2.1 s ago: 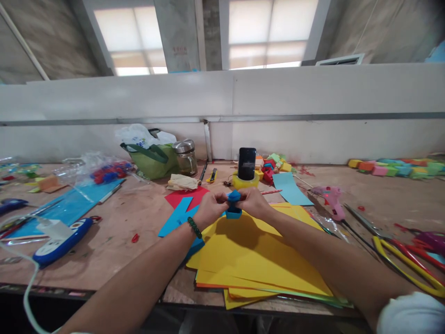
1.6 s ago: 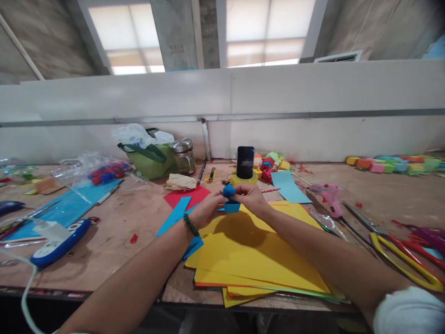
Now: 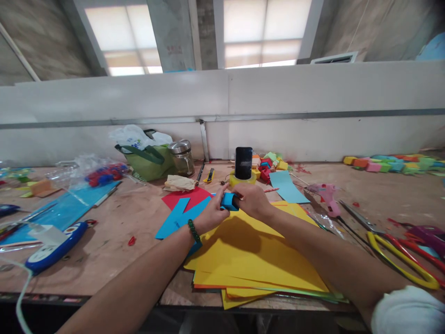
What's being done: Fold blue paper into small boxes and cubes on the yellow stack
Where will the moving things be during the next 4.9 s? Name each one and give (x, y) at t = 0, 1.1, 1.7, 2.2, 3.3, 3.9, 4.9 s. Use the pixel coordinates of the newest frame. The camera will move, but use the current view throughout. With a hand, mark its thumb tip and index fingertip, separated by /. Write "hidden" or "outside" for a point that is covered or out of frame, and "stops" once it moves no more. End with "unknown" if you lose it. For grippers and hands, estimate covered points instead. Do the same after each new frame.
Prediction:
small blue paper box: (230, 201) (232, 204) (230, 203) (232, 202) (226, 195) (267, 204) (286, 214)
creased blue paper sheet: (199, 208) (199, 208) (199, 208) (199, 208) hidden (219, 207) (239, 224)
left hand: (222, 213)/(228, 184) (222, 191)/(228, 197) (223, 194)/(227, 199) (224, 193)/(227, 199) (217, 185)/(226, 194) (213, 216)/(207, 206) (228, 232)/(232, 237)
right hand: (228, 194)/(225, 195) (230, 195)/(224, 198) (229, 194)/(222, 195) (230, 194)/(223, 195) (220, 197)/(224, 200) (264, 206)/(266, 210) (264, 265)/(254, 253)

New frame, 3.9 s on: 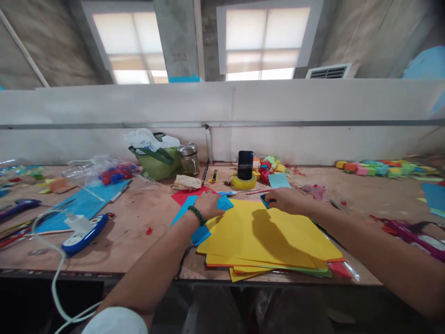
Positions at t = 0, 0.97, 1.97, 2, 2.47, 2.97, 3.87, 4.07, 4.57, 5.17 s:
small blue paper box: (266, 200) (281, 208) stops
creased blue paper sheet: (223, 202) (242, 216) (235, 214) (234, 212) (220, 194) (226, 189) (251, 228) (250, 230) (255, 231) (263, 231)
folded blue paper rectangle: hidden (255, 226) (243, 232) (243, 232) (237, 228) (254, 203) stops
left hand: (218, 211)/(213, 202) (231, 224)/(235, 228) (226, 219)/(225, 204) (225, 216)/(224, 203) (211, 184)/(208, 187) (218, 197)/(216, 194) (232, 240)/(239, 240) (241, 246)/(245, 247) (241, 243)/(245, 249) (235, 229)/(241, 211)
right hand: (263, 202)/(265, 206) (263, 249)/(254, 240) (264, 252)/(256, 244) (264, 252)/(256, 244) (244, 244)/(245, 225) (267, 210)/(257, 193) (259, 257)/(255, 236) (258, 258)/(253, 235) (265, 254)/(258, 256) (273, 241)/(279, 215)

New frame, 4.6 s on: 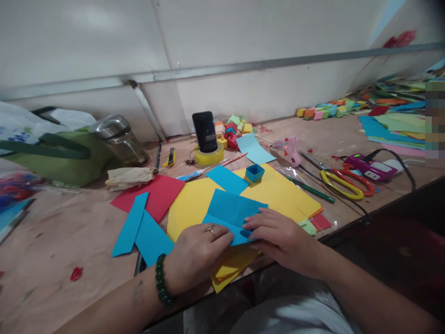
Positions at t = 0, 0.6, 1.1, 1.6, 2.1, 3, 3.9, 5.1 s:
creased blue paper sheet: (234, 216) (242, 213) (240, 217) (239, 217) (235, 227) (236, 216) stops
left hand: (220, 238)/(225, 240) (210, 219)/(212, 195) (213, 230)/(220, 235) (209, 221)/(218, 213) (210, 230)/(221, 230) (215, 227)/(224, 210) (215, 235)/(226, 228) (216, 223)/(199, 237)
right hand: (249, 238)/(242, 242) (255, 217)/(256, 185) (259, 228)/(247, 230) (259, 217)/(242, 211) (249, 222)/(241, 227) (251, 213)/(244, 201) (263, 221)/(247, 214) (253, 207)/(248, 196)

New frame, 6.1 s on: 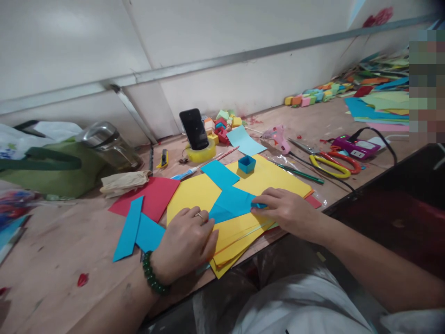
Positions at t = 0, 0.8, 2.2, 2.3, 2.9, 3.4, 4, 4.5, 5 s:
left hand: (209, 224)/(201, 234) (214, 232)/(223, 221) (223, 253)/(218, 253) (223, 251)/(224, 244) (222, 247)/(223, 247) (222, 247)/(227, 246) (223, 246)/(227, 247) (228, 236)/(228, 231) (227, 241)/(223, 242)
right hand: (255, 210)/(246, 209) (248, 212)/(237, 220) (234, 213)/(241, 214) (234, 213)/(240, 213) (236, 213)/(241, 215) (237, 211)/(243, 214) (245, 213)/(237, 194) (253, 211)/(240, 210) (249, 222)/(244, 223)

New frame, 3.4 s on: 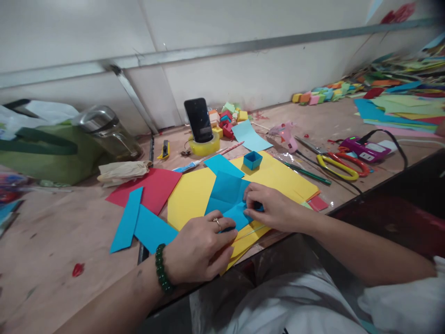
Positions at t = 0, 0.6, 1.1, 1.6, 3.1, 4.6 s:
left hand: (225, 244)/(230, 243) (226, 243)/(230, 244) (231, 233)/(230, 228) (230, 238)/(225, 239) (210, 217)/(212, 223) (216, 241)/(220, 240)
right hand: (240, 208)/(246, 211) (249, 210)/(241, 191) (257, 209)/(244, 207) (252, 220)/(246, 220) (240, 215)/(237, 214) (229, 207)/(239, 207)

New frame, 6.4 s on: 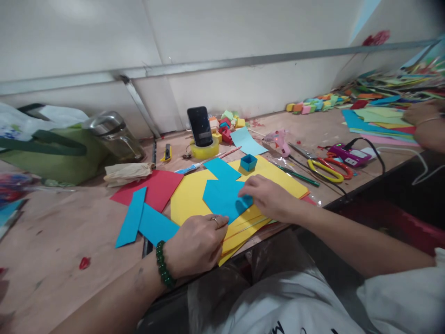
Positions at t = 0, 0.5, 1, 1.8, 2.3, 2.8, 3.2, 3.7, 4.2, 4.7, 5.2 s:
left hand: (213, 238)/(220, 236) (218, 232)/(221, 231) (223, 220)/(223, 214) (214, 231)/(217, 230) (212, 234)/(210, 240) (214, 239)/(218, 242) (207, 244)/(217, 242) (206, 229)/(222, 229) (211, 229)/(219, 239) (211, 233)/(217, 244) (211, 237)/(216, 243)
right hand: (243, 199)/(230, 201) (253, 203)/(248, 209) (236, 202)/(238, 206) (235, 218)/(235, 219) (226, 207)/(236, 206) (224, 207)/(233, 205) (226, 206)/(234, 205) (226, 207)/(234, 205) (226, 207)/(235, 205) (226, 206)/(235, 206) (227, 209)/(231, 200)

